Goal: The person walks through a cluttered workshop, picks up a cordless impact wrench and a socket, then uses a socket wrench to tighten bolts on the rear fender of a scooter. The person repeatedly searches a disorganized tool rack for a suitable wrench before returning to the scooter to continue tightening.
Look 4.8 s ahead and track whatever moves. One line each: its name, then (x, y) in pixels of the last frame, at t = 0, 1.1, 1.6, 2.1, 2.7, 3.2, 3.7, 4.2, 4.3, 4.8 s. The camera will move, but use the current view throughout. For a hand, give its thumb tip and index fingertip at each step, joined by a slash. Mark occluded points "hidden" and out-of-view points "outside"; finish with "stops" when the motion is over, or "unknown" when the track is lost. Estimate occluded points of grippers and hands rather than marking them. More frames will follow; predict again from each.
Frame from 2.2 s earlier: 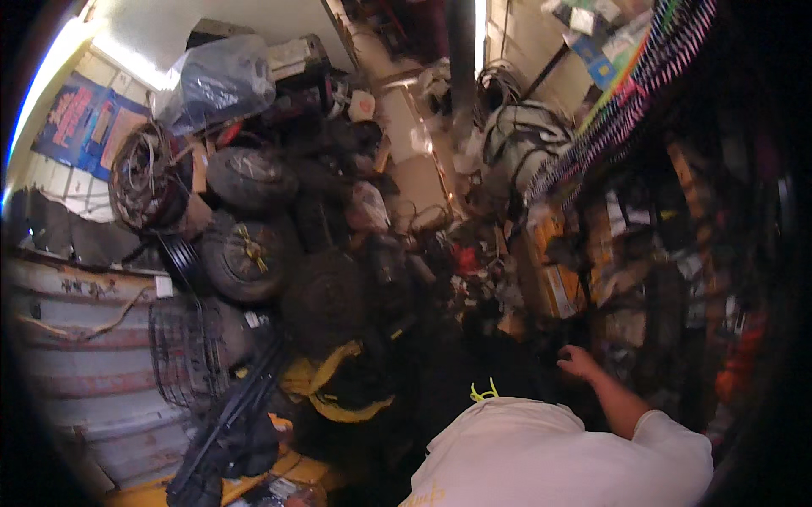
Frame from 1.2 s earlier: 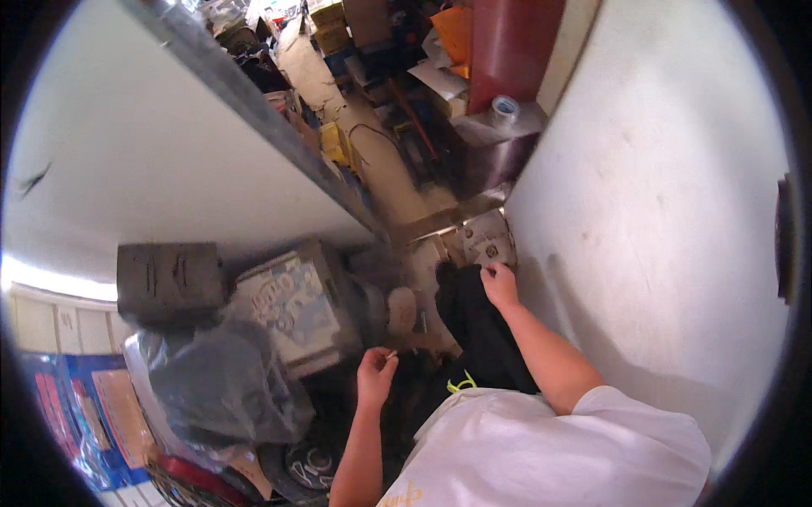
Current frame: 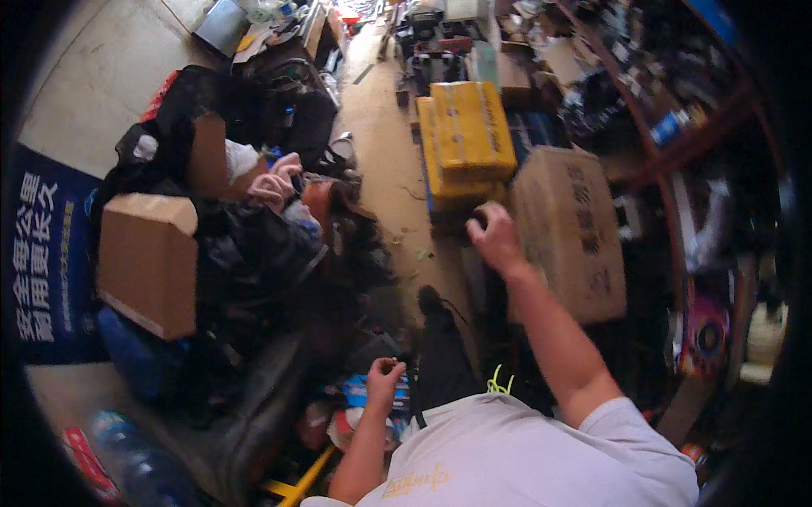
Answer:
small brass-colored bolt: (396, 363) (297, 55) outside outside hidden hidden hidden hidden hidden hidden
left hand: (405, 364)/(399, 361) (301, 53)/(299, 55) outside outside outside outside outside outside outside outside
right hand: (471, 221)/(478, 210) (471, 119)/(487, 126) (395, 2)/(400, 6) (405, 3)/(410, 8) outside outside outside outside outside outside

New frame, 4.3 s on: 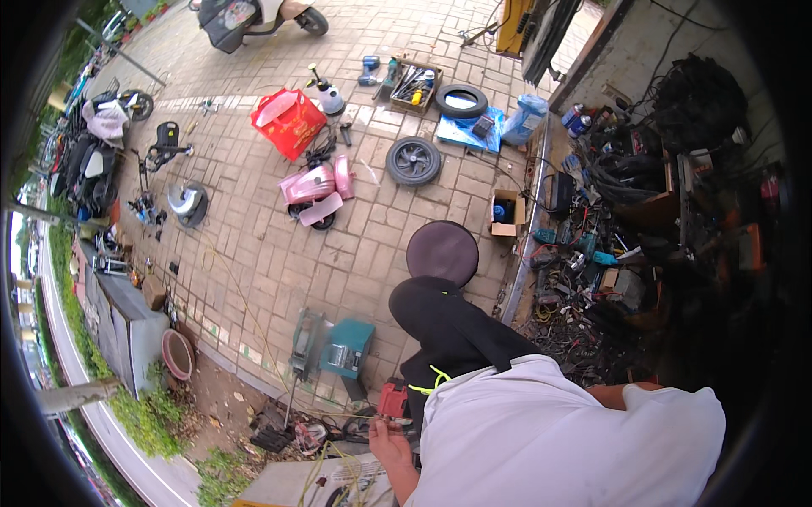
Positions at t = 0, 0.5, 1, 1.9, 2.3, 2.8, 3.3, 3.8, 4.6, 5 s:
long dark socket: hidden hidden hidden hidden hidden hidden hidden hidden (387, 159) (340, 125)
left hand: (376, 418)/(375, 415) (305, 346)/(304, 343) (274, 268)/(275, 260) (429, 226)/(427, 220) (453, 230)/(447, 222) (475, 219)/(467, 216) (519, 224)/(510, 226) (501, 226)/(499, 232) (386, 173)/(382, 169) (348, 129)/(348, 138)
right hand: (560, 402)/(561, 394) (449, 272)/(453, 264) (462, 361)/(465, 367) (543, 293)/(539, 298) (542, 290)/(538, 295) (606, 240)/(604, 248) (616, 249)/(619, 257) (610, 261)/(604, 269) (386, 157)/(396, 158) (338, 112)/(354, 122)

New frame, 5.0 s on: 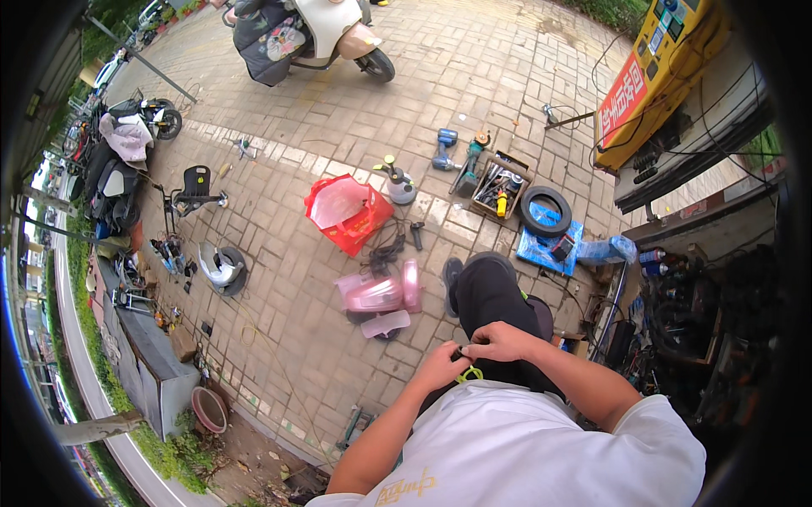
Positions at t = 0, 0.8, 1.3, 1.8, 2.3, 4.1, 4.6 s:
blue cordless impact wrench: (444, 150) (444, 150) (444, 150) (439, 157) (424, 147) (435, 142) (435, 142)
long dark socket: (462, 351) (419, 82) (426, 90) (425, 118) (426, 121) (424, 129) hidden
short silver socket: hidden (458, 166) (458, 166) (458, 173) (412, 152) (484, 210) hidden
left hand: (471, 358)/(465, 358) (429, 81)/(424, 85) (433, 97)/(427, 96) (432, 124)/(428, 125) (432, 126)/(428, 126) (426, 137)/(422, 132) (445, 136)/(442, 132)
right hand: (468, 352)/(480, 351) (510, 195)/(516, 203) (438, 156)/(434, 162) (456, 176)/(452, 184) (412, 162)/(409, 171) (482, 220)/(481, 221) (633, 312)/(622, 314)

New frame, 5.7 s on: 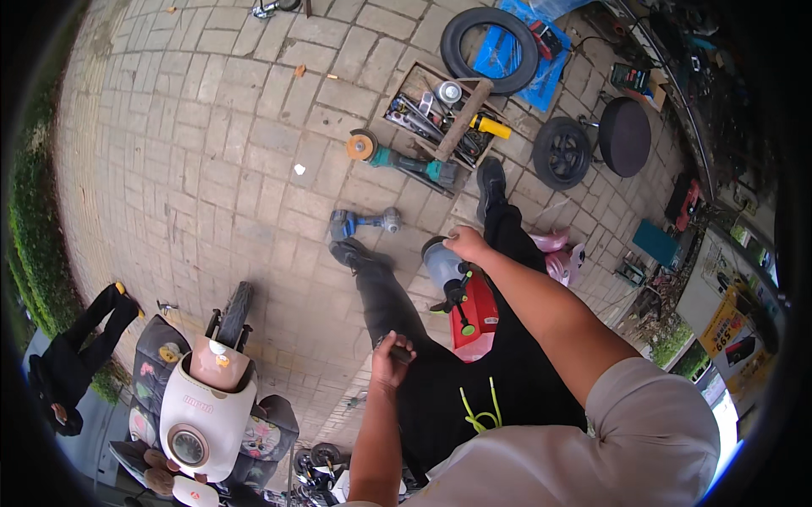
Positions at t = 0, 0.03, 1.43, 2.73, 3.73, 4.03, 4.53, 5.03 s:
blue cordless impact wrench: (367, 222) (367, 222) (647, 284) (709, 93) (675, 39) stops
long dark socket: (400, 354) (400, 352) (510, 162) (718, 60) (702, 72) (706, 71) (704, 74) (690, 86)
left hand: (392, 332)/(395, 344) (391, 331)/(395, 344) (528, 134)/(518, 141) (715, 51)/(713, 58) (708, 72)/(706, 78) (713, 73)/(710, 75) (712, 77)/(709, 79) (692, 83)/(693, 90)
right hand: (445, 240)/(450, 236) (438, 243)/(443, 237) (634, 282)/(632, 278) (712, 104)/(710, 105) outside outside outside (687, 13)/(683, 11)

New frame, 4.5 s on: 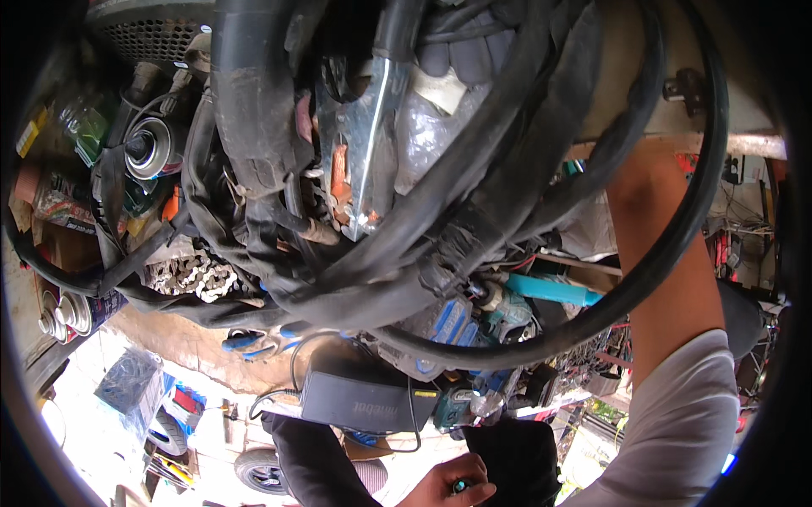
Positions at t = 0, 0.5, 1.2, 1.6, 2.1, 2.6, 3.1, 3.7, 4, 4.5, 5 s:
blue cordless impact wrench: (444, 340) (444, 340) (461, 325) outside hidden hidden hidden hidden hidden hidden hidden
long dark socket: (459, 485) (428, 467) outside outside hidden hidden hidden hidden hidden hidden hidden
left hand: (488, 489)/(479, 485) (447, 459)/(445, 470) outside outside unknown
right hand: (564, 93)/(565, 96) (542, 184)/(534, 179) (459, 336)/(471, 305) outside unknown

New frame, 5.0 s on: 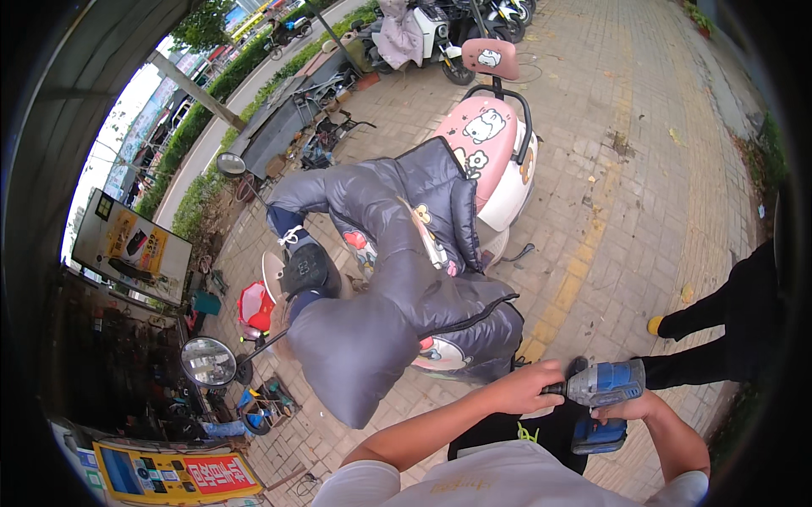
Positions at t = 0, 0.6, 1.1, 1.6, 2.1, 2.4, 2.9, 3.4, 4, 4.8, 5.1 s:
blue cordless impact wrench: (603, 399) (607, 306) (589, 286) stops
long dark socket: (553, 388) (584, 292) (562, 285) stops
silver and black kickstand: hidden (518, 360) (518, 360) (512, 364) (509, 366) (491, 330) (477, 309) (470, 309) stops
small brass-colored bolt: hidden hidden (495, 366) (482, 354) (471, 331) (469, 321) (464, 307) (462, 304) stops
left hand: (559, 403)/(561, 383) (524, 321)/(521, 323) (496, 366)/(493, 368) (481, 354)/(479, 354) (471, 334)/(469, 333) (469, 322)/(467, 322) (465, 309)/(463, 310) (463, 306)/(460, 308) (459, 304)/(460, 304) stops
right hand: (593, 417)/(589, 398) (599, 309)/(603, 303) (584, 286)/(589, 284) (518, 367)/(516, 364) (512, 368)/(510, 368) (492, 337)/(489, 333) (481, 314)/(479, 308) (474, 313)/(470, 309) stops

